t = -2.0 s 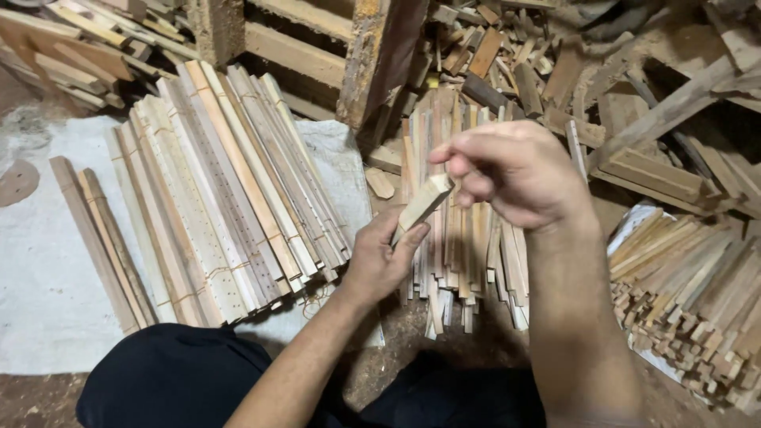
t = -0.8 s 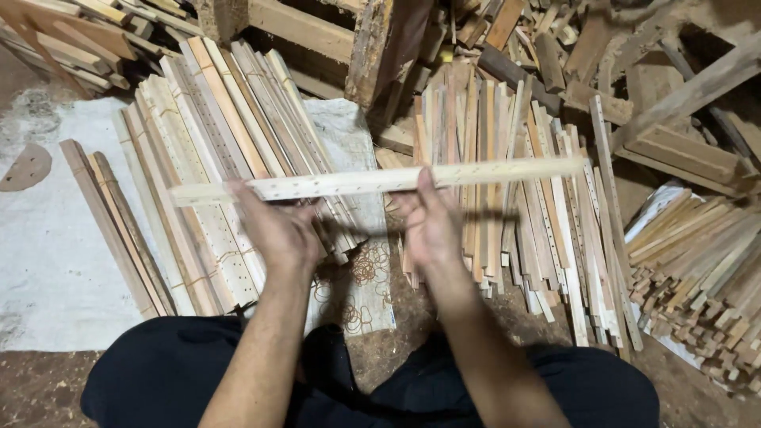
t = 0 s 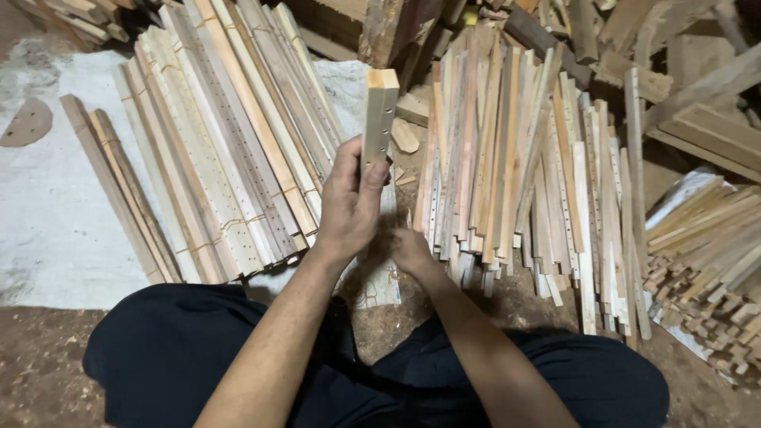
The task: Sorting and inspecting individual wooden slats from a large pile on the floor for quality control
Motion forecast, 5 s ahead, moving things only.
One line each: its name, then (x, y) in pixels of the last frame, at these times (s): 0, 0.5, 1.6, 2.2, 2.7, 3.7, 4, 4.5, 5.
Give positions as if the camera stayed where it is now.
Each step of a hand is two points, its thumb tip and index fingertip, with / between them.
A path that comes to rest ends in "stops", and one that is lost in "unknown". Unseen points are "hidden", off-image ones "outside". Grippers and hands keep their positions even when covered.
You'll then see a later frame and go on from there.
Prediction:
pair of pale wooden slats: (372, 166) (365, 170) (405, 184) (399, 184) (411, 179) (282, 135) (252, 138) (251, 132) (228, 134)
thin rubber band: hidden hidden (459, 125) (449, 175) (417, 191) (214, 34) (184, 56) hidden hidden
left hand: (383, 162)/(384, 144) (370, 158)/(371, 135) (418, 197)/(427, 180) (416, 198)/(418, 195) (439, 194)/(425, 157) (294, 159)/(279, 157) (272, 187)/(255, 178) (270, 189)/(254, 175) (398, 203)/(395, 191)
right hand: (391, 251)/(387, 242) (389, 257)/(394, 257) (513, 107)/(472, 97) (474, 170)/(477, 179) (417, 223)/(404, 211) (329, 259)/(329, 244) (280, 225)/(284, 226) (278, 217)/(279, 216) (424, 210)/(428, 202)

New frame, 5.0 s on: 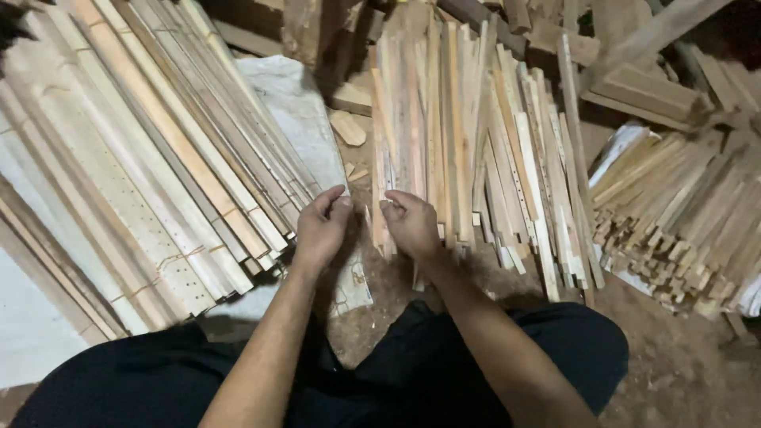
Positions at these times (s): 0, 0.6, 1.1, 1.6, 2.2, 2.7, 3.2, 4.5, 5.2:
pair of orange-tan wooden slats: (458, 131) (475, 124) (485, 129) (432, 150) (423, 153) (433, 152) (439, 165) (305, 205) (296, 203)
left hand: (351, 205)/(346, 192) (445, 212)/(447, 208) (464, 187)/(444, 175) (406, 188)/(412, 191) (413, 185)/(417, 187) (418, 182)/(419, 186) (406, 222)/(412, 219) (319, 187)/(325, 171) (303, 184)/(312, 163)
right hand: (381, 207)/(384, 197) (463, 209)/(468, 213) (451, 217)/(457, 204) (455, 201)/(463, 200) (445, 218)/(459, 197) (401, 245)/(418, 226) (456, 183)/(441, 174) (336, 249)/(336, 236) (363, 203)/(359, 195)

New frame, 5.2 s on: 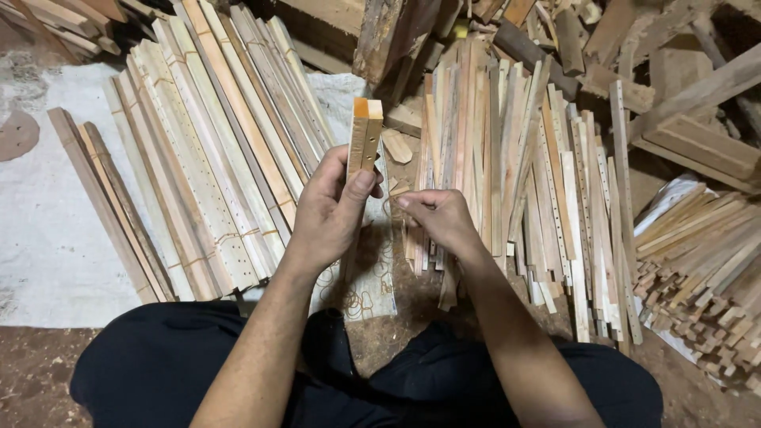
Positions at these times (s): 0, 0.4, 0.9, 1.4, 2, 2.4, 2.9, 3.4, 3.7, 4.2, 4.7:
pair of orange-tan wooden slats: (359, 184) (361, 184) (387, 192) (376, 184) (428, 172) (367, 183) (274, 180) (515, 153) (409, 167) (374, 168) (364, 164)
thin rubber band: (396, 204) (407, 194) (416, 176) (363, 231) (366, 201) (367, 183) (224, 169) hidden hidden hidden hidden
left hand: (366, 171)/(374, 157) (371, 178)/(374, 155) (399, 195)/(409, 180) (387, 189)/(392, 170) (436, 209)/(425, 199) (396, 191)/(380, 151) (152, 136)/(173, 135) (384, 192)/(384, 232) (434, 187)/(426, 134) (384, 174)/(384, 163) (373, 169)/(373, 151)
right hand: (403, 205)/(401, 198) (415, 192)/(412, 186) (444, 162)/(434, 172) (382, 258)/(372, 267) (397, 214)/(387, 228) (394, 225)/(391, 193) (383, 222)/(370, 232) (563, 136)/(552, 137) (405, 218)/(398, 216) (384, 246)/(384, 242) (385, 255)/(390, 251)

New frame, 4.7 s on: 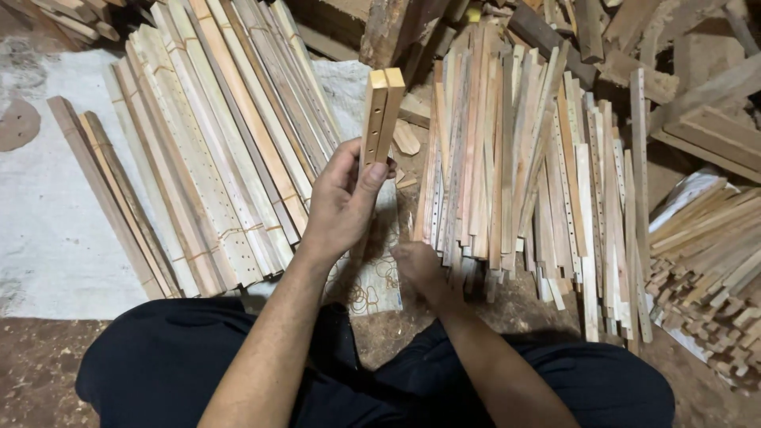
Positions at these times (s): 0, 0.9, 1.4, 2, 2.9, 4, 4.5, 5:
pair of orange-tan wooden slats: (373, 160) (389, 191) (383, 198) (422, 207) (433, 196) (376, 170) (294, 141) (208, 152)
thin rubber band: hidden (431, 206) (433, 202) (424, 195) (433, 201) (374, 134) outside (141, 58)
left hand: (382, 166)/(383, 146) (425, 206)/(418, 191) (410, 210)/(409, 213) (439, 222)/(452, 203) (456, 211)/(458, 203) (385, 142)/(384, 162) (308, 182)/(288, 167) (224, 189)/(210, 178)
right hand: (391, 249)/(396, 245) (450, 189)/(438, 204) (465, 162)/(464, 195) (453, 152)/(421, 150) (515, 141)/(514, 156) (373, 260)/(374, 248) (313, 239)/(310, 205) (234, 231)/(235, 209)

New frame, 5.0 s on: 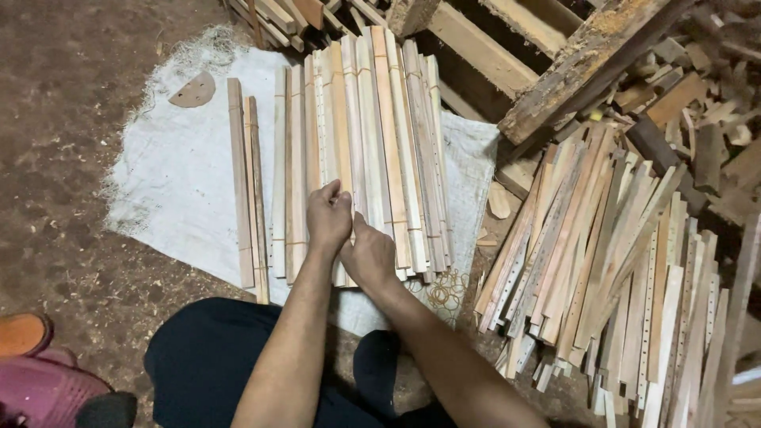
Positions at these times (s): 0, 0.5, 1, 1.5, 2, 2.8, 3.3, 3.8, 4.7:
pair of orange-tan wooden slats: (342, 160) (339, 150) (316, 154) stops
pair of grey-brown and tan wooden slats: hidden hidden (628, 242) (631, 262) (635, 263) (625, 248) (620, 268) (593, 247) (542, 245)
left hand: (348, 197)/(339, 184) (377, 196)/(370, 179) (532, 285)/(532, 270) (600, 321)/(598, 314) (597, 299)/(596, 301) (579, 290)/(580, 300) (586, 312)/(577, 311) (652, 261)/(643, 268) (569, 261)/(570, 237)
right hand: (350, 238)/(354, 219) (380, 250)/(381, 232) (566, 306)/(576, 303) (604, 329)/(604, 332) (600, 327)/(587, 327) (606, 329)/(595, 322) (569, 333)/(562, 323) (507, 343)/(518, 322) (505, 304)/(497, 301)

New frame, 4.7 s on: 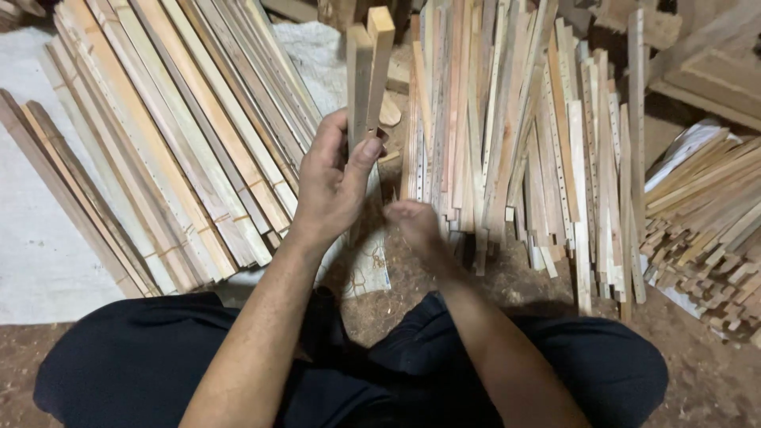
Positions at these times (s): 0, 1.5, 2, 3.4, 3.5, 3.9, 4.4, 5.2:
pair of grey-brown and tan wooden slats: (361, 137) (399, 157) (443, 175) (533, 132) (488, 137) (383, 150) (369, 155) (381, 171)
left hand: (373, 143)/(368, 117) (422, 159)/(423, 117) (466, 183)/(472, 170) (397, 143)/(398, 151) (438, 162)/(434, 101) (402, 154)/(400, 140) (388, 150)/(388, 132) (416, 173)/(406, 144)
right hand: (395, 206)/(388, 207) (460, 207)/(443, 212) (485, 134)/(467, 155) (558, 111)/(549, 103) (462, 162)/(457, 154) (386, 222)/(381, 207) (395, 220)/(393, 225) (426, 186)/(423, 189)

